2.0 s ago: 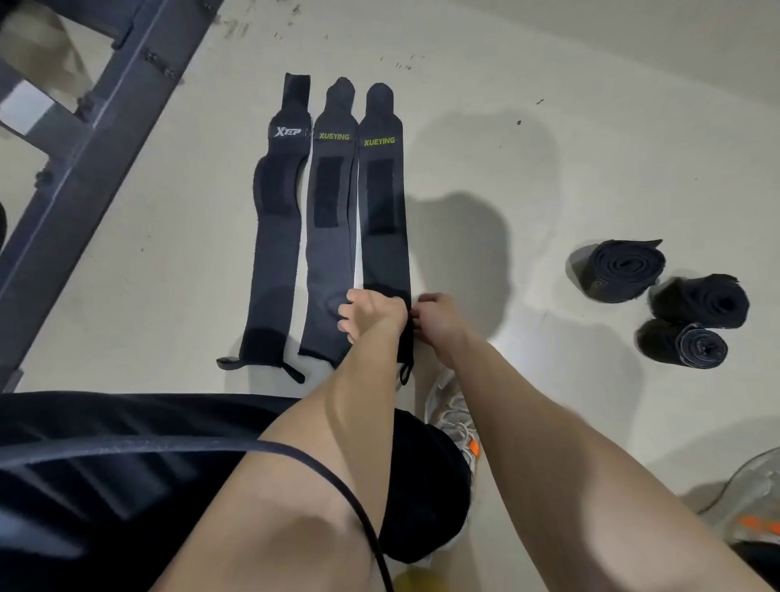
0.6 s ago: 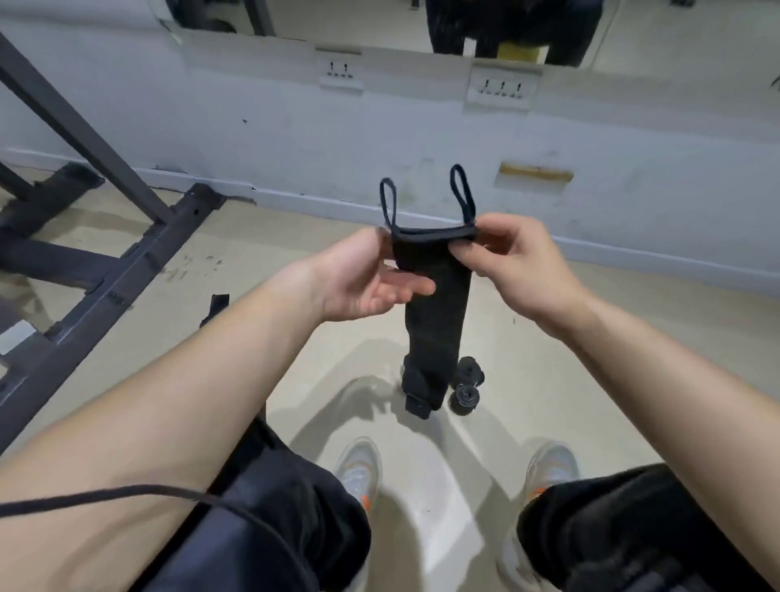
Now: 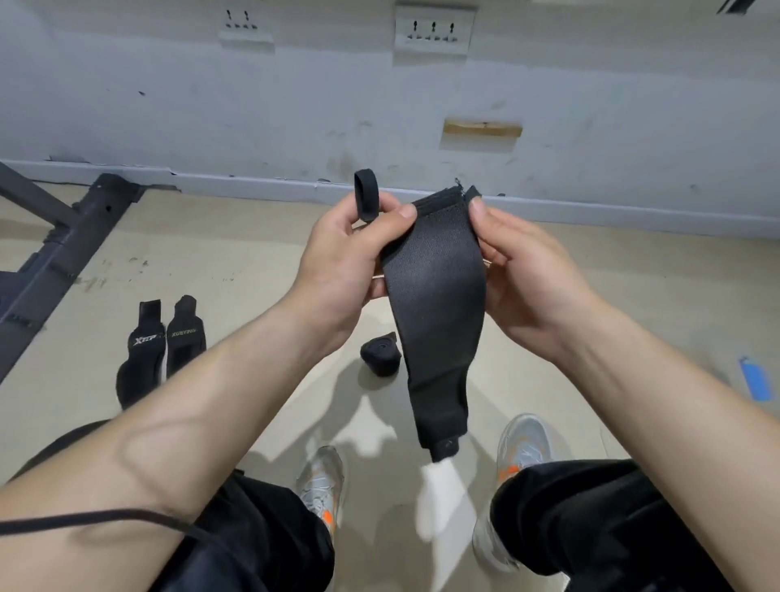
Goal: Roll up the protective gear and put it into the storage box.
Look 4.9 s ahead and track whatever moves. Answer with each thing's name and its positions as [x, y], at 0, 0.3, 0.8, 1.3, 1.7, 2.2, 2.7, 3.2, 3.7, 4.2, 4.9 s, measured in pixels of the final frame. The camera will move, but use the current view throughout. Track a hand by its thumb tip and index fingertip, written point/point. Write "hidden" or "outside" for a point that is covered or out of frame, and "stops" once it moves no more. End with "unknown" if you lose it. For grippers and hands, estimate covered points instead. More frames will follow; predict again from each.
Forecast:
black wrist wrap with yellow logo: [436, 311] [427, 290] [431, 310] [432, 298] [453, 299] [452, 307] [443, 309] [435, 308] [438, 308] [427, 311] [429, 328]
left hand: [413, 213]/[401, 219] [421, 231]/[408, 230] [426, 239]/[410, 229] [419, 230]/[403, 225] [416, 243]/[402, 234] [424, 251]/[420, 250] [434, 257]/[423, 231] [423, 245]/[426, 244] [426, 244]/[433, 241] [420, 245]/[424, 240] [441, 249]/[429, 239]
right hand: [460, 208]/[433, 219] [464, 220]/[442, 229] [468, 218]/[447, 228] [460, 232]/[445, 238] [471, 229]/[472, 232] [458, 238]/[459, 243] [451, 243]/[453, 241] [466, 224]/[468, 219] [465, 233]/[475, 225] [450, 230]/[445, 227] [438, 241]/[456, 236]

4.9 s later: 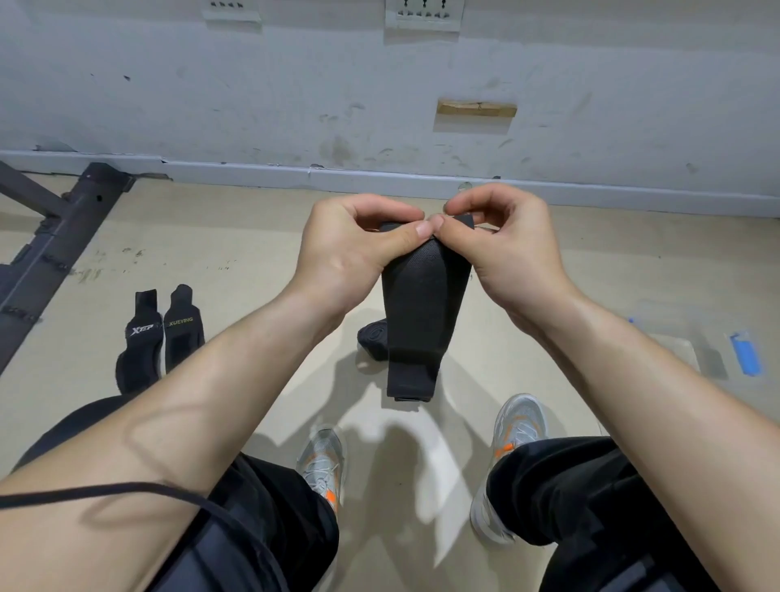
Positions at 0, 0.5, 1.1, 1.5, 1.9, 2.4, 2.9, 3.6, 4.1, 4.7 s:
black wrist wrap with yellow logo: [422, 305] [416, 289] [423, 303] [419, 297] [420, 300] [440, 295] [425, 304] [439, 293] [428, 284] [437, 288]
left hand: [432, 226]/[420, 216] [423, 231]/[419, 217] [430, 234]/[425, 213] [419, 230]/[427, 228] [420, 239]/[422, 214] [432, 241]/[432, 230] [434, 236]/[431, 229] [434, 234]/[431, 233] [426, 237]/[417, 224] [440, 228]/[448, 242]
right hand: [429, 218]/[446, 213] [433, 226]/[429, 222] [437, 232]/[441, 215] [433, 245]/[436, 232] [439, 222]/[431, 210] [444, 233]/[445, 224] [441, 249]/[440, 233] [449, 230]/[440, 218] [446, 222]/[428, 225] [452, 222]/[450, 215]

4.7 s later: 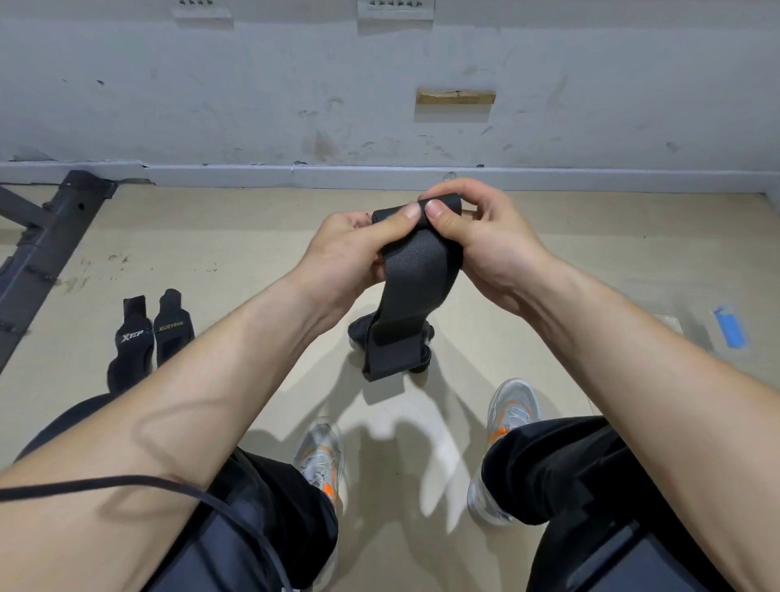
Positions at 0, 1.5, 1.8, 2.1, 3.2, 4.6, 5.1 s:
left hand: [413, 215]/[423, 228] [410, 222]/[413, 219] [402, 211]/[410, 215] [406, 230]/[399, 207] [403, 195]/[409, 206] [406, 232]/[396, 201] [405, 227]/[420, 226]
right hand: [426, 209]/[423, 202] [417, 209]/[417, 204] [408, 215]/[411, 198] [413, 198]/[396, 217] [421, 206]/[415, 203] [416, 188]/[396, 215] [413, 221]/[408, 212]

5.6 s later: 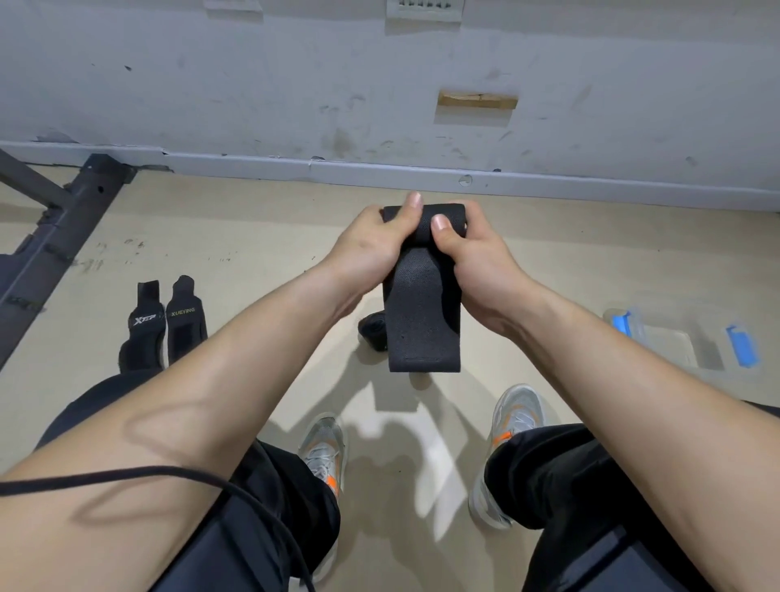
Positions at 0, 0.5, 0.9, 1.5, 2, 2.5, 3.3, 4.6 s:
black wrist wrap with yellow logo: [423, 275] [415, 268] [419, 261] [426, 250] [387, 220] [362, 206] [428, 247] [400, 225]
left hand: [428, 187]/[430, 230] [420, 227]/[404, 204] [423, 203]/[425, 223] [430, 211]/[431, 216] [369, 181]/[375, 190] [338, 159]/[331, 165] [423, 232]/[410, 192] [396, 194]/[369, 173]
right hand: [432, 219]/[429, 218] [431, 196]/[419, 208] [428, 214]/[428, 194] [431, 207]/[432, 200] [414, 217]/[410, 234] [403, 273]/[425, 285] [440, 176]/[423, 204] [414, 249]/[415, 260]

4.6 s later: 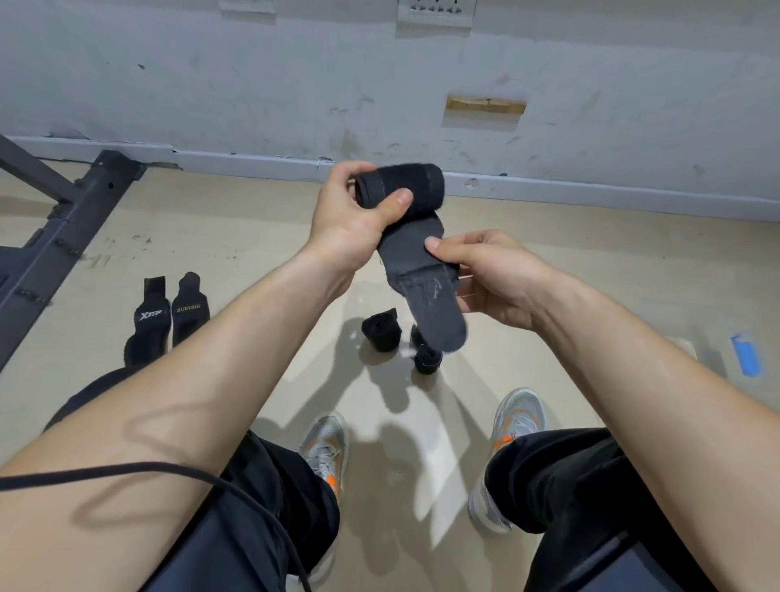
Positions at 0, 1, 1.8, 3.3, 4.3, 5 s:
black wrist wrap with yellow logo: [408, 226] [417, 224] [419, 215] [446, 230] [426, 228] [438, 236]
left hand: [405, 195]/[378, 173] [408, 185]/[391, 189] [431, 221]/[403, 182] [452, 225]/[453, 216] [426, 199]/[426, 208] [429, 199]/[439, 216]
right hand: [421, 249]/[422, 261] [434, 239]/[442, 241] [434, 229]/[430, 239] [451, 201]/[467, 210] [438, 229]/[443, 211] [441, 214]/[455, 198]

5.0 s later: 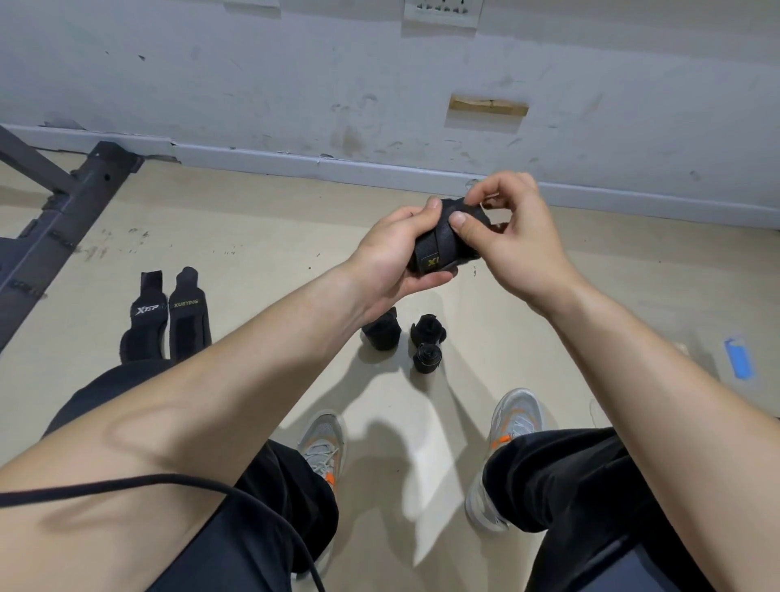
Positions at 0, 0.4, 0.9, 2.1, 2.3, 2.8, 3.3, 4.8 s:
black wrist wrap with yellow logo: [446, 236] [441, 238] [408, 310] [384, 361] stops
black wrist wrap with yellow logo: [189, 325] [189, 325] [189, 325] [189, 325] [189, 325] [174, 337] [151, 312] [309, 258]
left hand: [439, 199]/[447, 216] [446, 216]/[446, 228] [400, 292]/[407, 303] [345, 372]/[348, 371] [276, 381]/[284, 376] [213, 420]/[175, 437] [254, 365]/[250, 369] [280, 193]/[281, 230]
right hand: [451, 214]/[466, 198] [445, 213]/[437, 216] [407, 311]/[419, 297] [358, 384]/[361, 383] [316, 384]/[319, 384] [254, 409]/[256, 405] [289, 369]/[281, 365] [356, 243]/[325, 233]

